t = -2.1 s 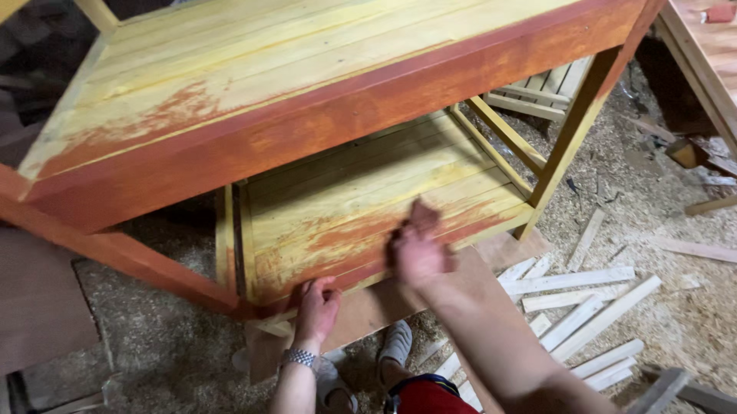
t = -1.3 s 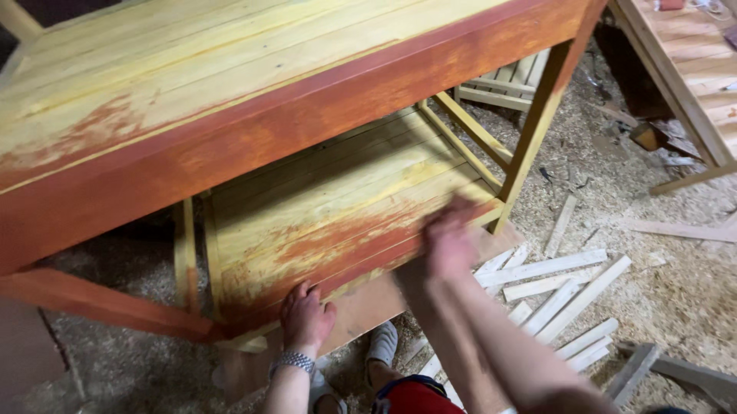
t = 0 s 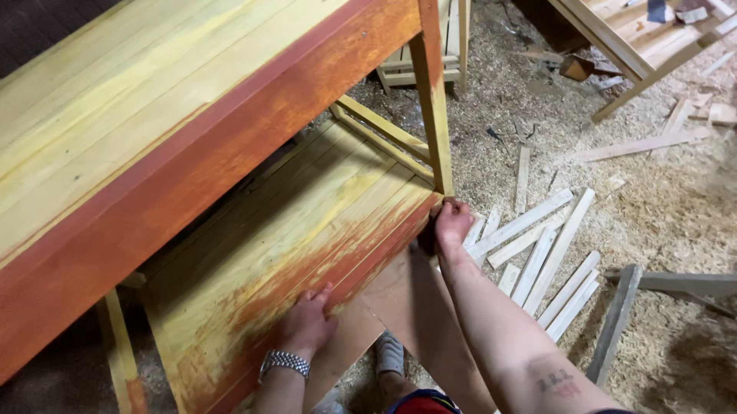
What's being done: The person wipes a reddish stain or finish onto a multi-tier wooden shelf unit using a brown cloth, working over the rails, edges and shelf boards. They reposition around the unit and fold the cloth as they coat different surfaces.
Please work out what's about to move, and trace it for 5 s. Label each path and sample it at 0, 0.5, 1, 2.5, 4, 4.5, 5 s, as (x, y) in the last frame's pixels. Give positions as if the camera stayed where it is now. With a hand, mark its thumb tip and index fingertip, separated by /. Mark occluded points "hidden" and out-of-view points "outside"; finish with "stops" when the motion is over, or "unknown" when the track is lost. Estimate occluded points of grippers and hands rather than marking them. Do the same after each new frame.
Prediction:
reddish-brown cloth: (433, 225) (434, 217) (431, 219) (436, 225) (429, 210) (431, 211) (442, 216)
right hand: (446, 202)/(446, 202) (445, 202)/(442, 201) (442, 204)/(447, 206) (445, 204)/(447, 209) (430, 235)/(441, 190) stops

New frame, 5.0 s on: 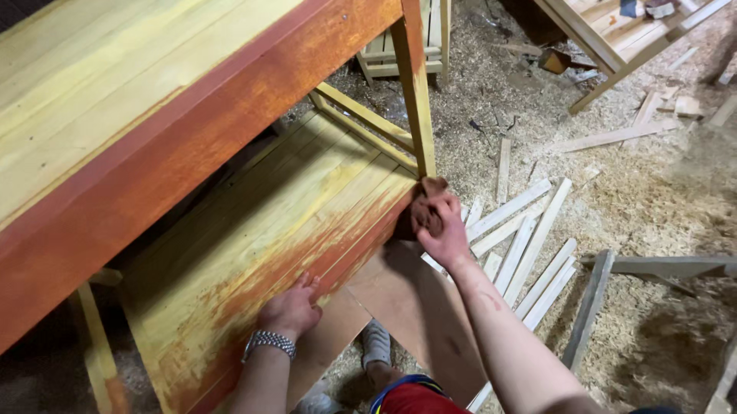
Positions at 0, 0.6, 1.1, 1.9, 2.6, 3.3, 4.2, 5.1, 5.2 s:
reddish-brown cloth: (426, 206) (360, 247) (372, 243) (330, 284) (345, 286) (333, 300) (289, 345) (323, 300) (326, 298)
left hand: (317, 307)/(317, 276) (312, 308)/(317, 281) (310, 316)/(315, 277) (279, 347)/(281, 305) (275, 346)/(283, 304) (273, 348)/(282, 306) (285, 324)/(285, 304) (255, 342)/(255, 332) (255, 346)/(258, 332)
right hand: (419, 224)/(429, 197) (337, 285)/(338, 269) (387, 222)/(403, 201) (332, 280)/(352, 269) (367, 260)/(383, 251) (345, 281)/(360, 271) (305, 321)/(326, 312) (329, 293)/(345, 285) (331, 293)/(346, 286)

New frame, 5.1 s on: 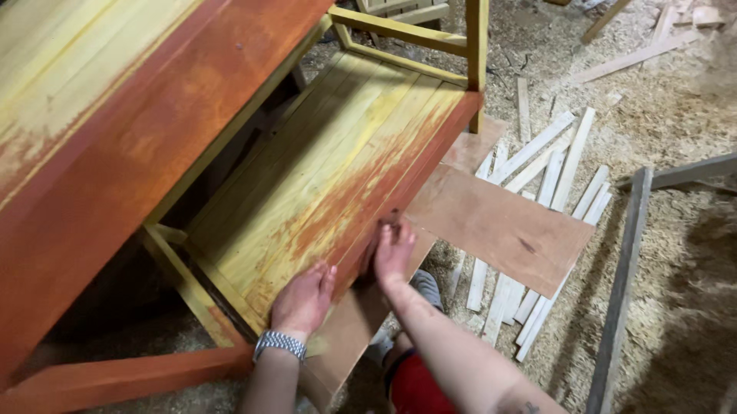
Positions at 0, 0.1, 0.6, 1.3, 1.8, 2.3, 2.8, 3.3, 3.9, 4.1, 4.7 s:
reddish-brown cloth: (381, 236) (384, 234) (397, 221) (383, 239) (339, 306) (321, 339) (374, 245) (308, 371) (285, 373) (287, 378) (275, 359)
left hand: (331, 273)/(325, 269) (332, 276)/(328, 269) (332, 276)/(326, 266) (308, 272)/(320, 276) (295, 291)/(315, 284) (272, 343)/(303, 337) (265, 370)/(296, 354) (239, 395)/(273, 383) (238, 394)/(273, 386) (235, 393)/(269, 383) (245, 382)/(272, 374)
right hand: (387, 227)/(400, 220) (389, 227)/(401, 220) (402, 208)/(412, 203) (387, 228)/(401, 221) (350, 277)/(354, 269) (322, 303)/(332, 297) (380, 213)/(390, 205) (308, 327)/(313, 323) (290, 342)/(298, 333) (306, 336)/(307, 327) (293, 320)/(302, 314)

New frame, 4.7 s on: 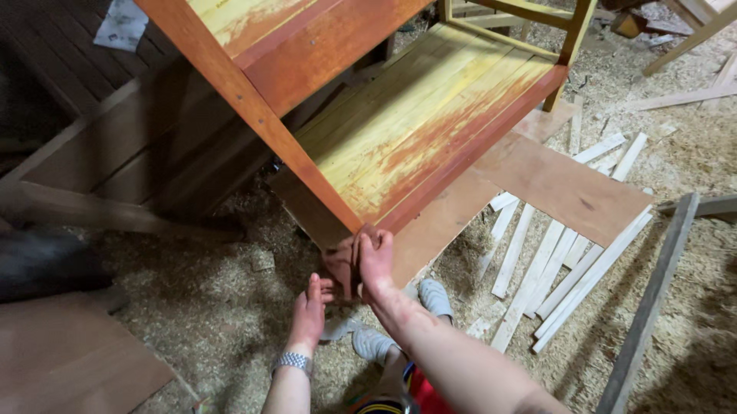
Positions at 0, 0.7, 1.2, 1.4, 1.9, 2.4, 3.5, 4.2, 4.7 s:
reddish-brown cloth: (343, 262) (336, 263) (364, 290) (380, 287) (367, 281) (369, 288) (370, 275) (378, 283) (388, 285)
left hand: (313, 277)/(330, 284) (314, 285)/(322, 279) (357, 287)/(353, 276) (377, 293)/(374, 269) (339, 318)/(338, 306) (337, 318)/(336, 309) (331, 321)/(329, 312) (332, 317)/(331, 310) (345, 317)/(344, 310)
right hand: (365, 232)/(372, 231) (352, 235)/(351, 223) (363, 281)/(360, 273) (385, 273)/(382, 272) (373, 259)/(378, 262) (383, 265)/(396, 258) (383, 254)/(386, 251) (379, 263)/(374, 250) (387, 283)/(385, 264)

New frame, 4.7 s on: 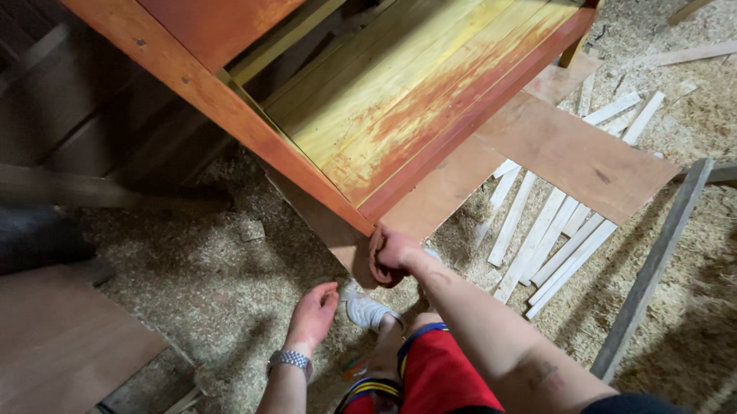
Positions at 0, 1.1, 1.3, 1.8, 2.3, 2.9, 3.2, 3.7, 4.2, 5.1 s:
reddish-brown cloth: (381, 260) (386, 265) (391, 265) (392, 260) (418, 291) (399, 255) (411, 236) (418, 230) (415, 232) (430, 199)
left hand: (335, 294)/(334, 286) (357, 305)/(354, 297) (357, 306)/(353, 298) (365, 307)/(361, 299) (375, 286)/(380, 285) (367, 260)/(364, 263) (385, 246)/(363, 248) (385, 241)/(368, 246) (383, 243)/(367, 250) (425, 234)/(424, 234)
right hand: (379, 259)/(378, 238) (376, 258)/(367, 248) (378, 261)/(365, 246) (380, 263)/(368, 257) (414, 287)/(386, 262) (417, 239)/(409, 229) (436, 217)/(430, 204) (441, 212)/(431, 203) (436, 215)/(428, 207) (434, 243)/(410, 224)

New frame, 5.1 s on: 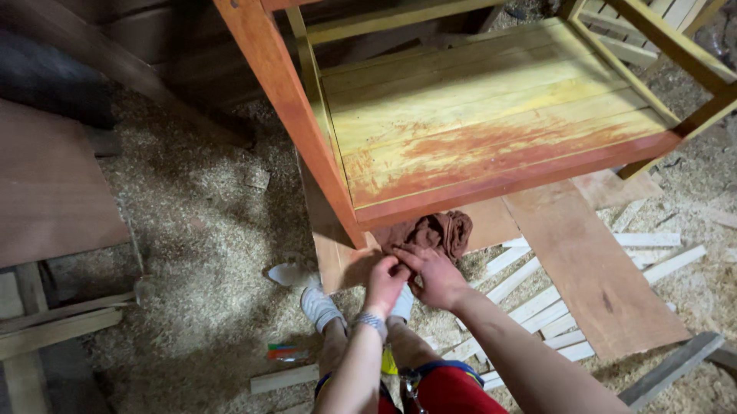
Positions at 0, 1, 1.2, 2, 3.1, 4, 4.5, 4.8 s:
reddish-brown cloth: (431, 236) (430, 238) (431, 238) (386, 250) (383, 264) (389, 265) (380, 252) (383, 264)
left hand: (410, 266)/(408, 265) (347, 284)/(350, 282) (341, 290)/(344, 282) (339, 278)/(340, 275) (371, 236)/(366, 226) (373, 240)/(371, 232) (371, 233)/(367, 228) (374, 236)/(372, 235)
right hand: (413, 279)/(400, 249) (380, 251)/(382, 248) (377, 236)/(384, 234) (377, 239)/(378, 225) (381, 294)/(386, 251) (394, 300)/(398, 271) (378, 290)/(380, 266) (388, 295)/(391, 267)

